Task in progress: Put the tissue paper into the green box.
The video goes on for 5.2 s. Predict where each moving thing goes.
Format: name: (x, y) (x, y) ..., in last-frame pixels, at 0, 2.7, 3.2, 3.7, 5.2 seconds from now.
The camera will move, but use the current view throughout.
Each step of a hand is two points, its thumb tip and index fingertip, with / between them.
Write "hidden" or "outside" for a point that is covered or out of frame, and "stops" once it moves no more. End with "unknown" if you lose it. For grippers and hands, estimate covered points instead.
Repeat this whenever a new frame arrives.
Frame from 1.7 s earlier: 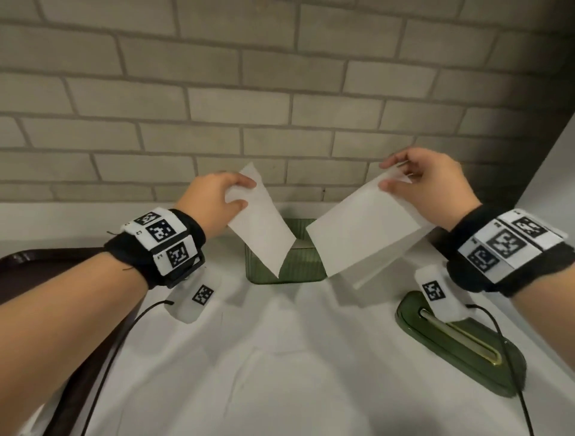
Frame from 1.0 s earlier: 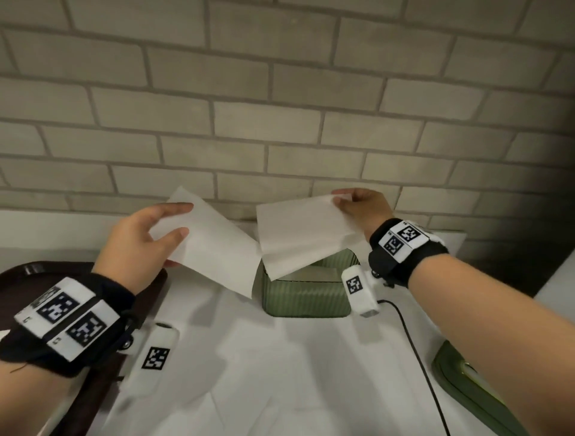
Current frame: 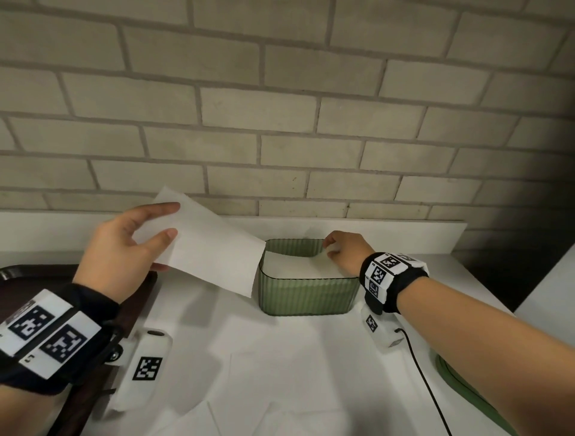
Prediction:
white folded tissue: (210, 243) (305, 274) (313, 271) (310, 273) (309, 277)
right hand: (332, 249)/(325, 247) (333, 288)/(327, 274) (338, 268)/(340, 266) (340, 281)/(323, 266) outside

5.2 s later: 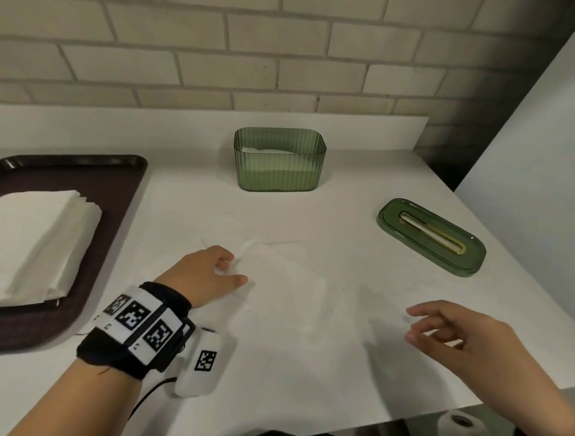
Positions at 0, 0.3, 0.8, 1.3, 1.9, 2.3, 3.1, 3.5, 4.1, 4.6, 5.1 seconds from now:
white folded tissue: (377, 337) (377, 337) (377, 337) (389, 328) (394, 303) (392, 286) (388, 300) (391, 283) (373, 253) (366, 165) (291, 121)
white folded tissue: (279, 286) (279, 286) (279, 286) (279, 286) (279, 286) (279, 286) (301, 321) (293, 324) (237, 282) (225, 201) (247, 158)
left hand: (247, 276)/(236, 257) (238, 269)/(227, 261) (236, 259)/(229, 264) (231, 263)/(246, 258) (240, 269)/(242, 265) (229, 264)/(230, 256) (251, 280)/(246, 272) (260, 307)/(238, 292) (204, 286)/(199, 278) (183, 216)/(187, 215) (201, 162)/(214, 154)
right hand: (405, 344)/(405, 323) (441, 336)/(449, 307) (439, 321)/(450, 309) (426, 308)/(441, 303) (429, 281)/(446, 268) (417, 244)/(435, 249) (411, 254)/(412, 257) (415, 238)/(419, 240) (411, 231)/(416, 239) (412, 141)/(402, 141) (326, 116)/(319, 114)

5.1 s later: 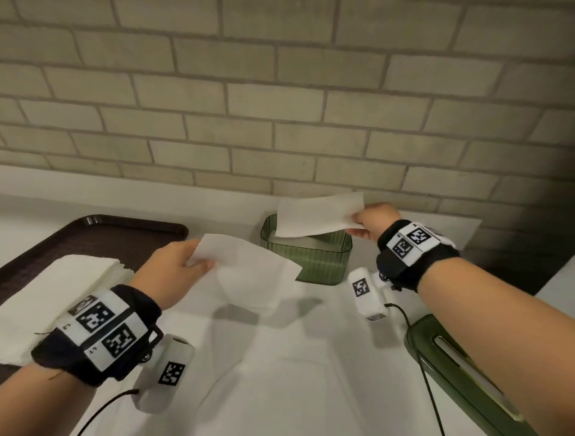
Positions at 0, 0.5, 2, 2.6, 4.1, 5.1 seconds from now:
white folded tissue: (319, 216) (313, 241) hidden hidden hidden hidden
white folded tissue: (249, 270) (244, 223) (316, 240) (303, 244) (303, 244) hidden
white folded tissue: (301, 396) (301, 396) (301, 396) (301, 396) (344, 338) (311, 236)
white folded tissue: hidden hidden hidden hidden (281, 426) (237, 223)
left hand: (213, 260)/(226, 254) (216, 228)/(222, 223) (285, 230)/(283, 226) (242, 367)/(237, 339) (246, 413)/(233, 395) (199, 244)/(202, 241)
right hand: (353, 218)/(346, 215) (322, 241)/(328, 242) (392, 339)/(379, 324) (312, 376)/(308, 352) (350, 293)/(365, 291) (327, 235)/(340, 238)

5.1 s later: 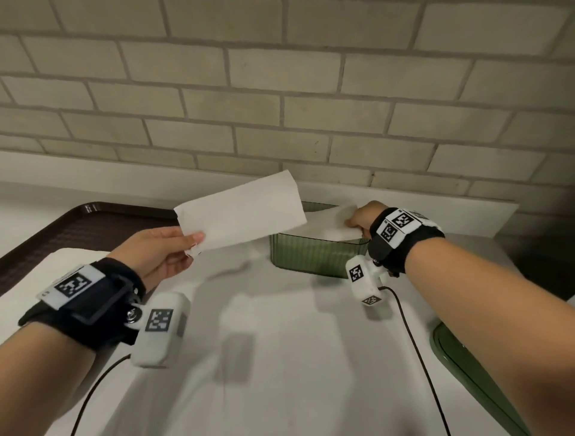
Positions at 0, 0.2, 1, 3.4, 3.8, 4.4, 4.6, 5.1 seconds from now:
white folded tissue: (243, 212) (254, 204) (325, 218) hidden (318, 238) stops
left hand: (200, 237)/(204, 234) (215, 226)/(216, 223) (301, 204)/(284, 199) unknown
right hand: (344, 223)/(358, 228) (342, 232)/(353, 227) (415, 272)/(385, 269) unknown

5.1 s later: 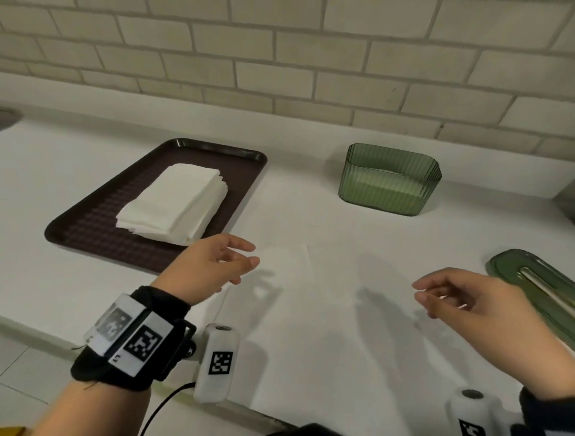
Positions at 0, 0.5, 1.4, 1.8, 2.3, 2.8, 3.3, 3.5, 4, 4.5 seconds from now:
white folded tissue: (283, 274) (283, 274) (276, 280) (331, 252) (395, 215) (415, 163) (407, 153) (393, 157) (384, 170) (387, 171)
white folded tissue: (243, 301) (243, 301) (246, 295) (249, 264) (272, 197) (322, 151) (323, 132) (322, 108) (361, 121) (397, 138)
left hand: (259, 256)/(257, 246) (234, 268)/(233, 258) (246, 316)/(234, 301) (216, 267)/(205, 277) (245, 171)/(241, 187) (291, 133)/(301, 133) (299, 115)/(303, 115) (301, 88)/(304, 87) (337, 99)/(341, 99) (381, 114)/(382, 118)
right hand: (418, 300)/(416, 300) (315, 261)/(312, 243) (282, 263)/(286, 240) (344, 218)/(364, 218) (426, 191)/(423, 196) (455, 158)/(448, 156) (437, 154)/(436, 152) (418, 159)/(415, 158) (427, 170)/(431, 170) (468, 171)/(459, 166)

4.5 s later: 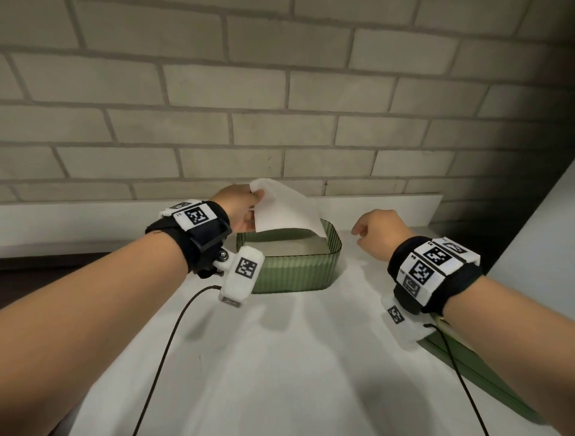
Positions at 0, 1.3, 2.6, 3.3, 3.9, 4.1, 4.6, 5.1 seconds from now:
white folded tissue: (286, 211) (281, 218) (293, 250) (283, 257) (283, 257) (283, 257) hidden hidden
white folded tissue: hidden hidden hidden (234, 400) (234, 400) (244, 389) (275, 236) (286, 241)
left hand: (261, 193)/(265, 193) (253, 207)/(249, 210) (258, 259)/(254, 255) (211, 330)/(202, 328) (122, 425)/(120, 415) (132, 422)/(131, 412) (181, 398)/(180, 388) (254, 236)/(256, 234)
right hand: (363, 235)/(353, 228) (308, 221)/(316, 207) (321, 255)/(320, 250) (272, 364)/(258, 328) (235, 392)/(228, 347) (242, 376)/(249, 354) (308, 217)/(310, 222) (310, 237)/(321, 240)

